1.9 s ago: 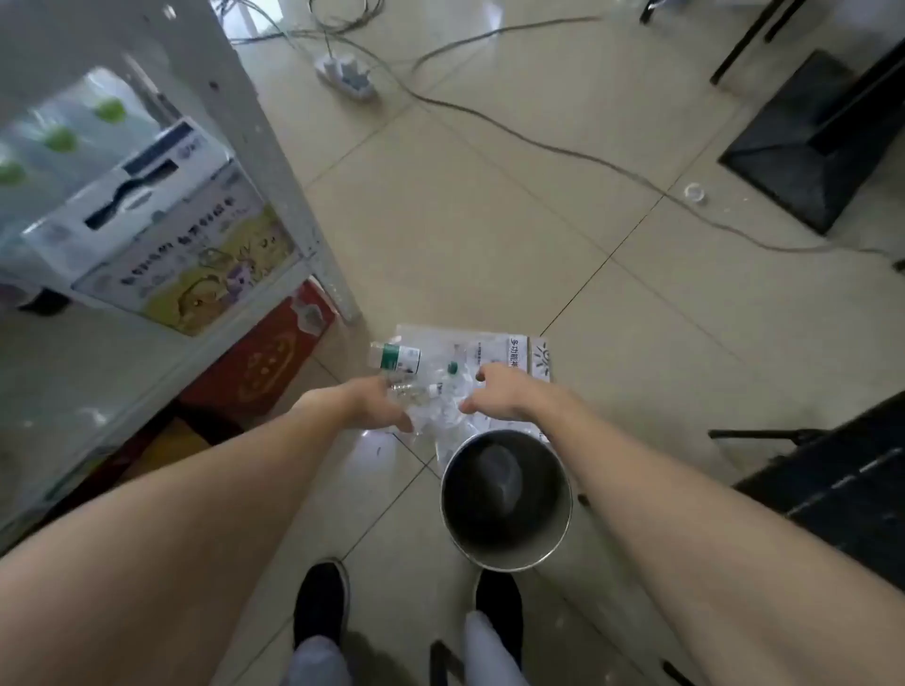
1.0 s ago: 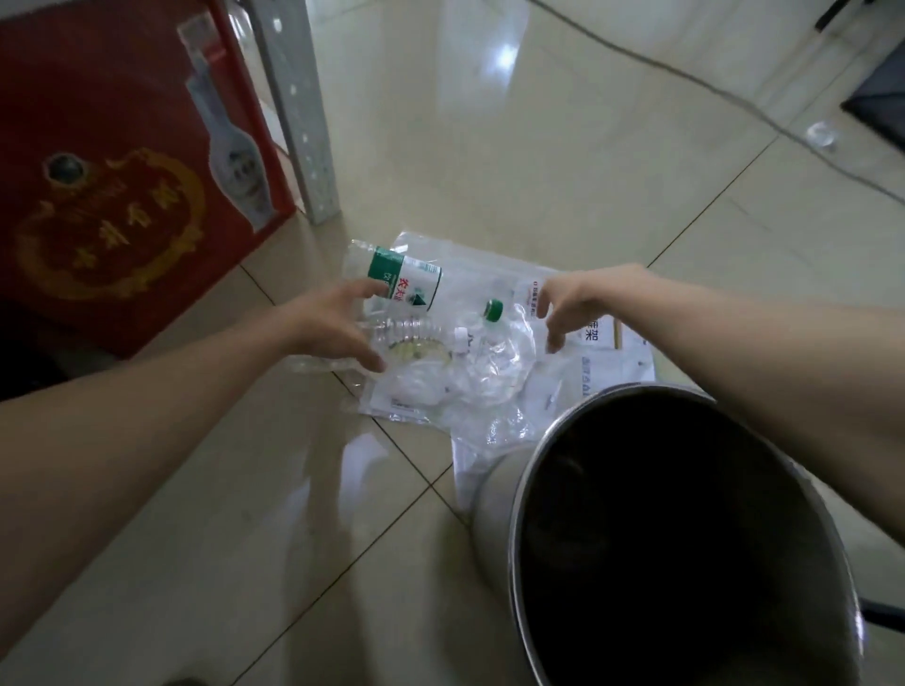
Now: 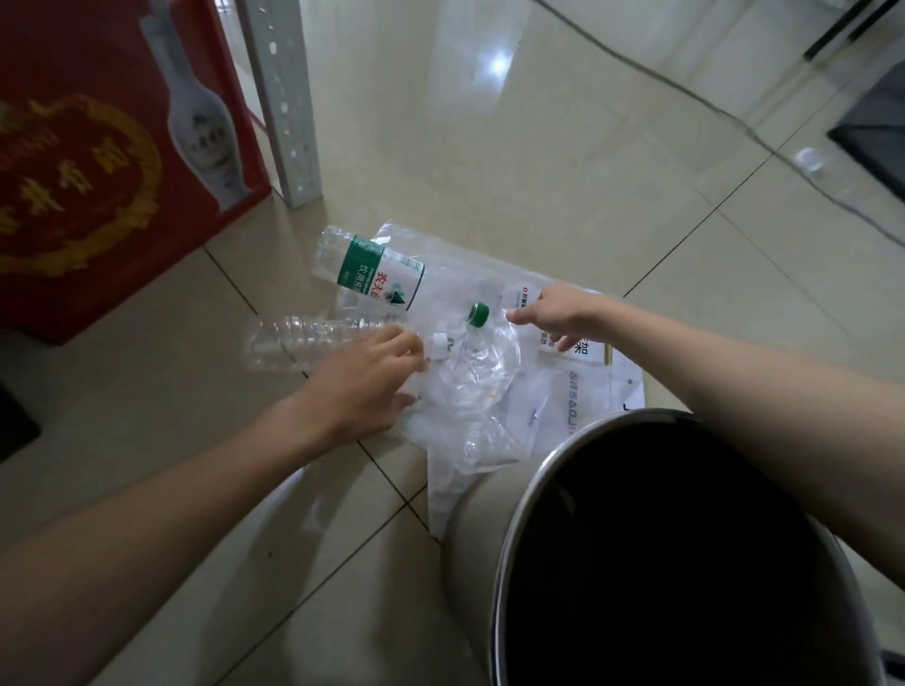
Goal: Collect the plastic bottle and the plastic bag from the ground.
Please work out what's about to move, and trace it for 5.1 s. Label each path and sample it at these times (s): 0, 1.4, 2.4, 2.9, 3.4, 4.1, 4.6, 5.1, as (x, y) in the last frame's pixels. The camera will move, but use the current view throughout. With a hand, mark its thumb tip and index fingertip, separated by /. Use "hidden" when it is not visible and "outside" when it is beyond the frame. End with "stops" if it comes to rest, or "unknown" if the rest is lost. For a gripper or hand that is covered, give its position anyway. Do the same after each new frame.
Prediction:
smiley-face plastic bag: (431, 371) (388, 274) (310, 184) (242, 245) (251, 264) (323, 157) (279, 205) (252, 229)
clear plastic bag with barcode sticker: (474, 424) (474, 424) (474, 424) (334, 313) (340, 302) (373, 270) (367, 293) (341, 294)
frosted white plastic bag: hidden hidden hidden (395, 317) (395, 317) (395, 317) (395, 317) (434, 364)
left hand: (430, 400)/(429, 364) (345, 281)/(348, 271) (345, 191)/(367, 196) (253, 282)/(266, 294) (257, 281)/(261, 286) (346, 139)/(401, 188) (333, 239)/(318, 241) (297, 243)/(315, 251)
right hand: (505, 313)/(527, 325) (472, 319)/(489, 331) (369, 93)/(351, 169) (376, 431)/(413, 392) (413, 395)/(404, 390) (401, 258)/(357, 199) (481, 293)/(469, 296) (500, 334)/(500, 331)

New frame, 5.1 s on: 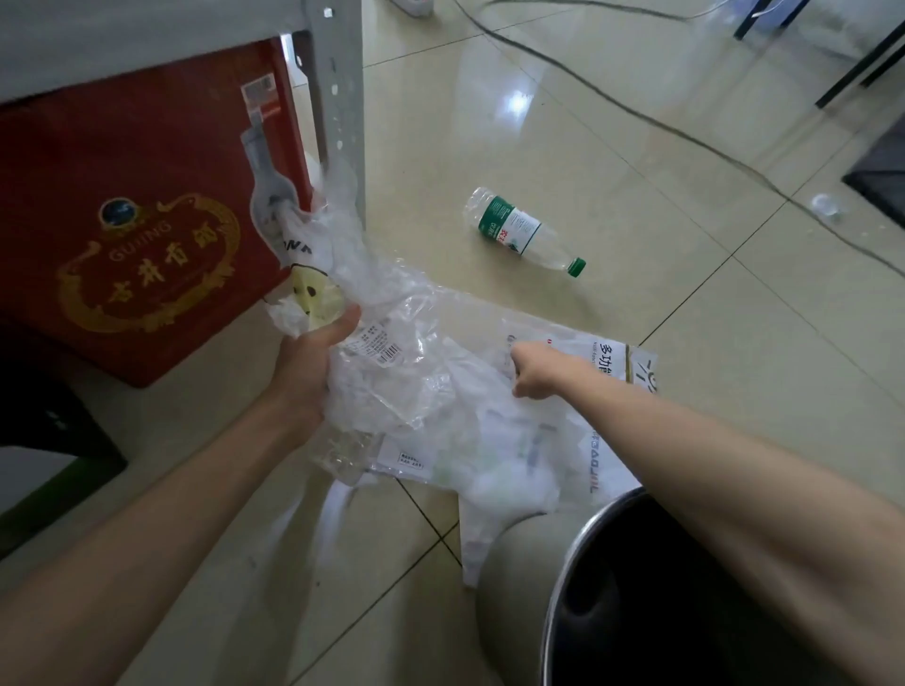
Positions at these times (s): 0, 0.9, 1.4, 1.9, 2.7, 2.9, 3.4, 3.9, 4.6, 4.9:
smiley-face plastic bag: (314, 290) (354, 279) (353, 290) (335, 408) (352, 404) (354, 409) (318, 426) (345, 419) (349, 427) (353, 435)
clear plastic bag with barcode sticker: (389, 347) (382, 383) hidden hidden hidden hidden hidden hidden hidden hidden
frosted white plastic bag: (488, 431) (437, 345) (416, 385) (380, 337) (376, 335) (379, 395) (405, 507) (434, 511) (432, 511) (450, 520)
white pouch with green print: hidden (517, 458) (517, 458) (517, 458) (451, 338) (394, 322) (369, 367) (389, 365) (410, 326) (427, 334)
white pouch with orange picture: hidden hidden hidden hidden (510, 453) (510, 453) (510, 453) (515, 295) (389, 371) (403, 378)
JOLDA printed plastic bag: (566, 396) (566, 396) (566, 396) (566, 396) (566, 396) (566, 396) (566, 396) (566, 396) (566, 396) (555, 418)
left hand: (359, 309)/(370, 312) (362, 259)/(418, 298) (386, 271)/(420, 305) (355, 348)/(351, 322) (359, 308)/(354, 298) (339, 263)/(379, 267) (331, 356)/(325, 325) (355, 344)/(347, 313) (364, 356)/(362, 320) (375, 363)/(374, 333)
right hand: (528, 381)/(529, 378) (415, 350)/(390, 333) (385, 366)/(376, 307) (508, 376)/(522, 357) (434, 325)/(431, 305) (429, 413)/(375, 365) (487, 425)/(506, 403) (525, 293)/(527, 292) (588, 388)/(596, 381) (607, 431)/(632, 434)

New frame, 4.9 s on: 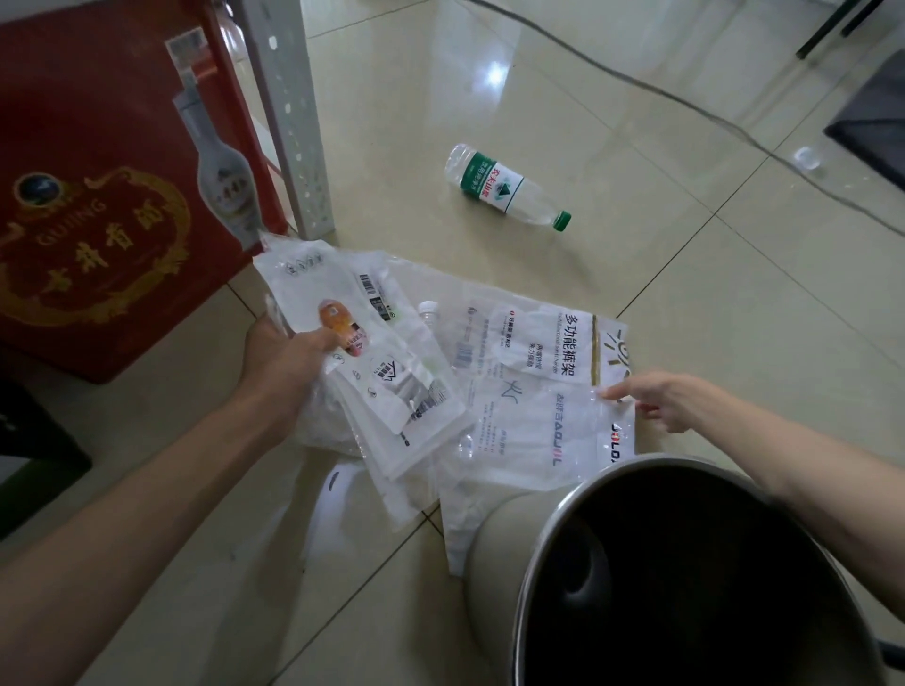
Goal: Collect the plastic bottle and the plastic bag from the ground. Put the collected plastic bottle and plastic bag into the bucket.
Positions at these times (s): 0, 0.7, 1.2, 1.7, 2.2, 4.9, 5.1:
clear unlabeled plastic bottle: (426, 322) (426, 322) (426, 322) (426, 322) (426, 322) (426, 322) (165, 391)
white pouch with orange picture: (361, 351) (316, 205) (279, 232) (278, 266) (263, 240) hidden hidden
JOLDA printed plastic bag: (523, 382) (424, 301) (390, 321) (390, 337) (389, 327) (295, 434) (269, 405)
white Leisure Wear plastic bag: (471, 512) (471, 512) (471, 512) (512, 461) (567, 402) (320, 567) (320, 545)
left hand: (342, 341)/(337, 310) (372, 266)/(370, 242) (324, 315)/(331, 278) (318, 333)/(326, 306) (316, 317)/(317, 288) (139, 585)/(211, 559) (155, 566)/(217, 549)
right hand: (592, 399)/(618, 401) (448, 184)/(421, 281) (483, 269)/(472, 287) (583, 428)/(592, 422) (653, 361)/(638, 344) (305, 366)/(262, 331) (309, 377)/(292, 348)

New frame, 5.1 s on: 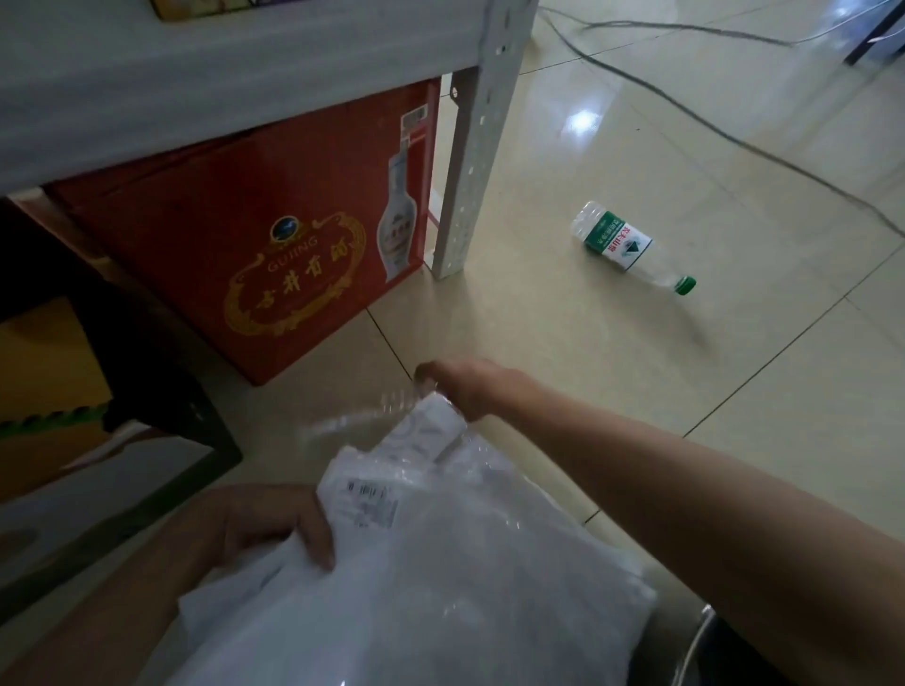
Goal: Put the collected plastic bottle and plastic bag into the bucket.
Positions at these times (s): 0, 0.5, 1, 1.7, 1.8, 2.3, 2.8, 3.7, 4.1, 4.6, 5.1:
green-label plastic bottle: (632, 249) (632, 249) (632, 249) (624, 244) (616, 271) (605, 249) (812, 136) outside outside outside outside
clear unlabeled plastic bottle: (365, 417) (524, 231) (445, 342) (425, 380) (433, 376) (477, 329) (803, 44) outside outside (735, 669) outside
JOLDA printed plastic bag: (452, 446) hidden hidden hidden hidden hidden hidden hidden hidden outside outside
white Leisure Wear plastic bag: (445, 580) (492, 438) (505, 378) (495, 397) (499, 392) (549, 375) outside hidden outside outside outside
left hand: (323, 574)/(364, 566) (411, 368)/(422, 331) (476, 337)/(447, 332) (455, 385)/(430, 378) (462, 380)/(441, 373) (518, 342)/(489, 331) (894, 41)/(753, 73) outside outside/(771, 673) outside outside
right hand: (441, 411)/(424, 379) (549, 322)/(575, 242) (540, 419)/(491, 361) (605, 271)/(647, 229) (595, 287)/(611, 269) (579, 233)/(612, 234) (866, 62)/(754, 136) outside outside outside/(840, 675) outside

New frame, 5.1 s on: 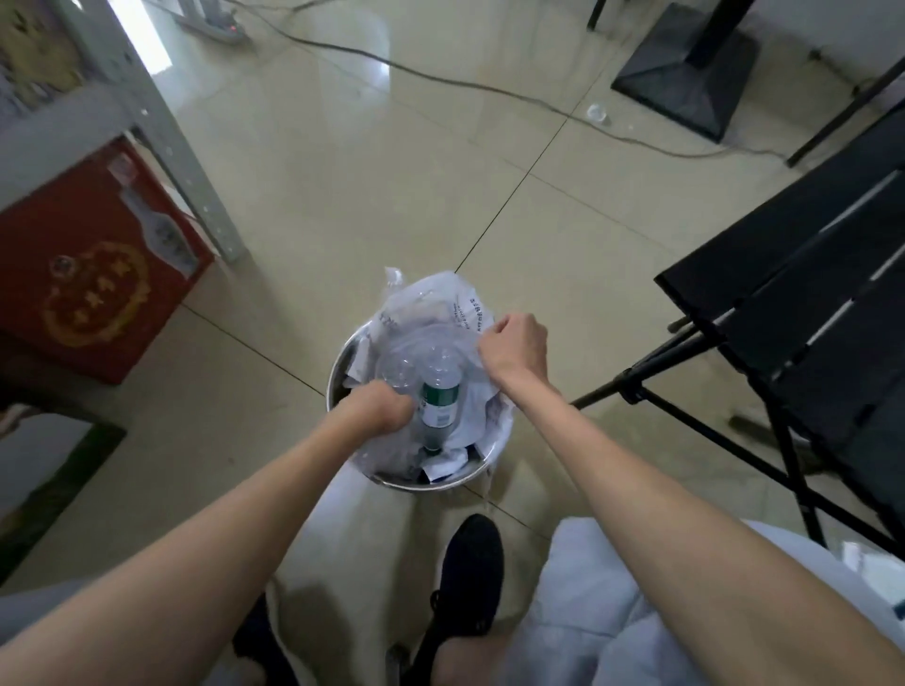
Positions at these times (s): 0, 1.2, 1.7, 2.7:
JOLDA printed plastic bag: (452, 308) (437, 399) (412, 434) (395, 444)
white Leisure Wear plastic bag: (431, 382) (383, 435) (383, 442) (375, 419)
left hand: (402, 398)/(391, 400) (347, 397)/(376, 385) (345, 387)/(349, 399) (359, 422)/(346, 423)
right hand: (499, 340)/(485, 348) (405, 397)/(405, 397) (398, 398)/(387, 406) (402, 440)/(397, 435)

